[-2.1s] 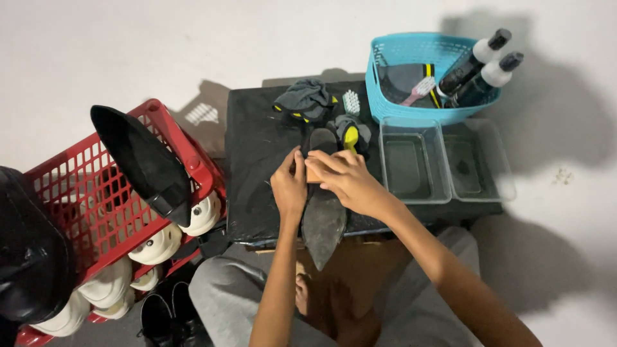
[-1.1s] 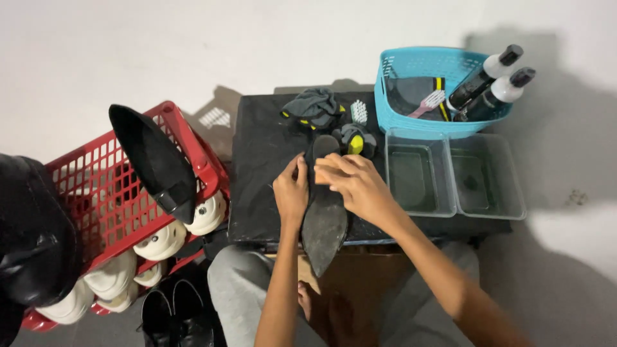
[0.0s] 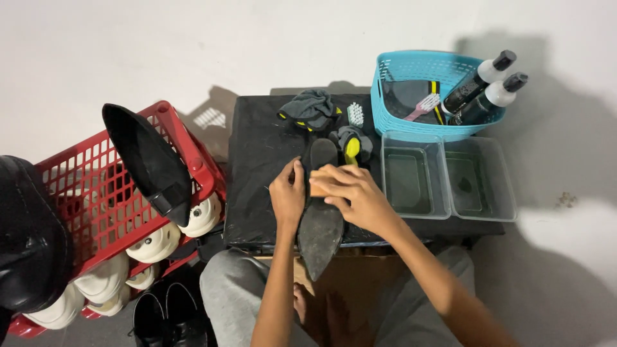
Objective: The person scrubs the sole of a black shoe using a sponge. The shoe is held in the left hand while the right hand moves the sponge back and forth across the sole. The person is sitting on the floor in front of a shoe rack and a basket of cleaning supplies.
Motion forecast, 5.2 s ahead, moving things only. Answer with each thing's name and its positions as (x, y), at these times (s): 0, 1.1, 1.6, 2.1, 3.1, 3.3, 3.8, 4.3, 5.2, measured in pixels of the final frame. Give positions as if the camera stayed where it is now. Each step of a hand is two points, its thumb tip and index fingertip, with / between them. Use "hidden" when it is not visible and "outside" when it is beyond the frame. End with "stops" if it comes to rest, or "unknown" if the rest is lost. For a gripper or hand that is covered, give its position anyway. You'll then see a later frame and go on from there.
orange-tan scrubbing sponge block: (321, 185) (320, 184) (321, 174) (318, 182) (315, 173) (314, 186) (311, 176) (306, 180) (322, 191)
right hand: (323, 197)/(310, 178) (322, 195)/(306, 179) (331, 192)/(313, 180) (310, 199)/(304, 177) (306, 189)/(310, 178) (309, 203)/(302, 186) (302, 187)/(302, 172) (303, 196)/(317, 192) (331, 206)/(323, 191)

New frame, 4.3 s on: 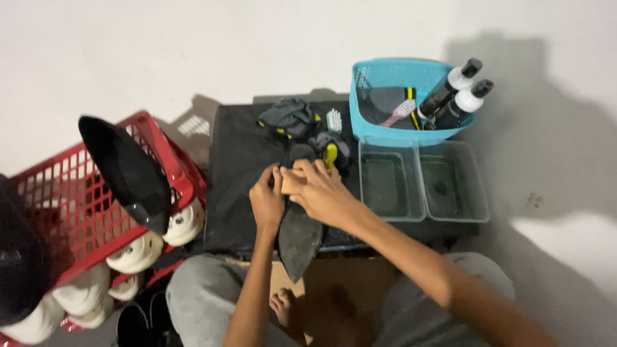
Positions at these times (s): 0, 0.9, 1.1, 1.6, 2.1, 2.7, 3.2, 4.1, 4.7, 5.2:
orange-tan scrubbing sponge block: (293, 182) (308, 193) (309, 180) (308, 187) (305, 193) (305, 188) (307, 184) (307, 186) (305, 188) (310, 197)
right hand: (290, 198)/(304, 194) (317, 208)/(309, 193) (318, 202)/(305, 181) (318, 205)/(303, 178) (317, 208)/(300, 186) (318, 202)/(299, 183) (321, 201)/(301, 181) (317, 201)/(301, 181) (321, 205)/(298, 185) (326, 213)/(305, 187)

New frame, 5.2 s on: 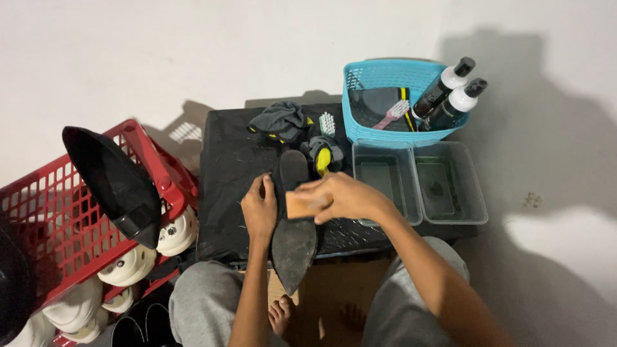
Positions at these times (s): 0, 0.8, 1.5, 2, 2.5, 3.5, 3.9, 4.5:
orange-tan scrubbing sponge block: (300, 203) (300, 189) (299, 192) (299, 200) (303, 187) (294, 199) (297, 181) (298, 182)
right hand: (317, 218)/(294, 193) (317, 209)/(295, 186) (316, 209)/(295, 187) (316, 213)/(296, 193) (319, 204)/(301, 183) (311, 209)/(297, 197) (313, 202)/(298, 189) (312, 201)/(300, 189)

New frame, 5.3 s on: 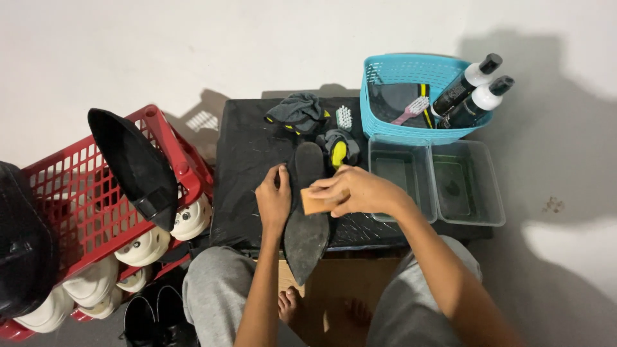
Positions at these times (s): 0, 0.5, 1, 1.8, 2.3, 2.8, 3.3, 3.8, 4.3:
orange-tan scrubbing sponge block: (315, 200) (313, 180) (308, 193) (318, 186) (321, 178) (316, 196) (318, 182) (316, 191) (313, 186)
right hand: (331, 210)/(313, 193) (327, 198)/(311, 180) (324, 208)/(306, 189) (333, 203)/(315, 186) (338, 198)/(320, 182) (333, 211)/(314, 190) (333, 203)/(315, 179) (332, 209)/(312, 186) (331, 202)/(308, 182)

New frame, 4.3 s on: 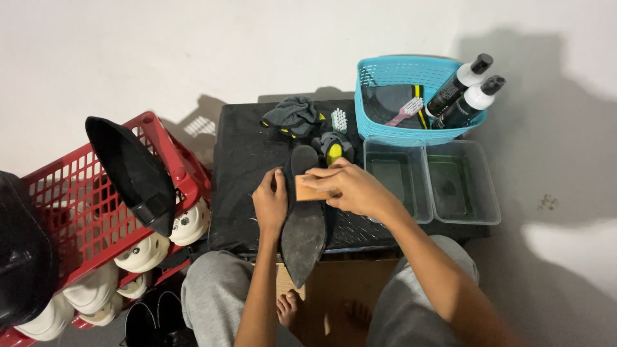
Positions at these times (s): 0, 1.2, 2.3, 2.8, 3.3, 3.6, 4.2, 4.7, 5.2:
right hand: (327, 204)/(304, 184) (327, 203)/(308, 176) (331, 205)/(310, 185) (330, 201)/(309, 179) (332, 202)/(311, 181) (335, 199)/(314, 180) (336, 198)/(317, 179) (335, 204)/(314, 186) (338, 204)/(318, 185)

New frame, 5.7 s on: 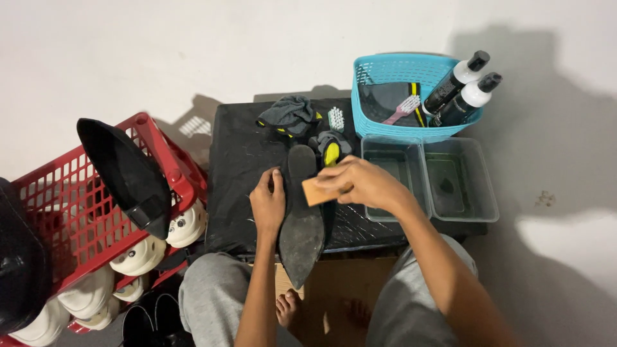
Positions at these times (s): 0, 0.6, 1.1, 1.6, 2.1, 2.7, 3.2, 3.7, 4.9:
orange-tan scrubbing sponge block: (317, 190) (318, 198) (317, 181) (317, 192) (317, 179) (311, 187) (309, 182) (303, 189) (303, 174)
right hand: (339, 202)/(317, 185) (338, 208)/(317, 191) (338, 197)/(316, 181) (340, 196)/(314, 185) (336, 190)/(313, 179) (331, 199)/(310, 182) (328, 196)/(310, 179) (322, 197)/(304, 185) (317, 190)/(308, 181)

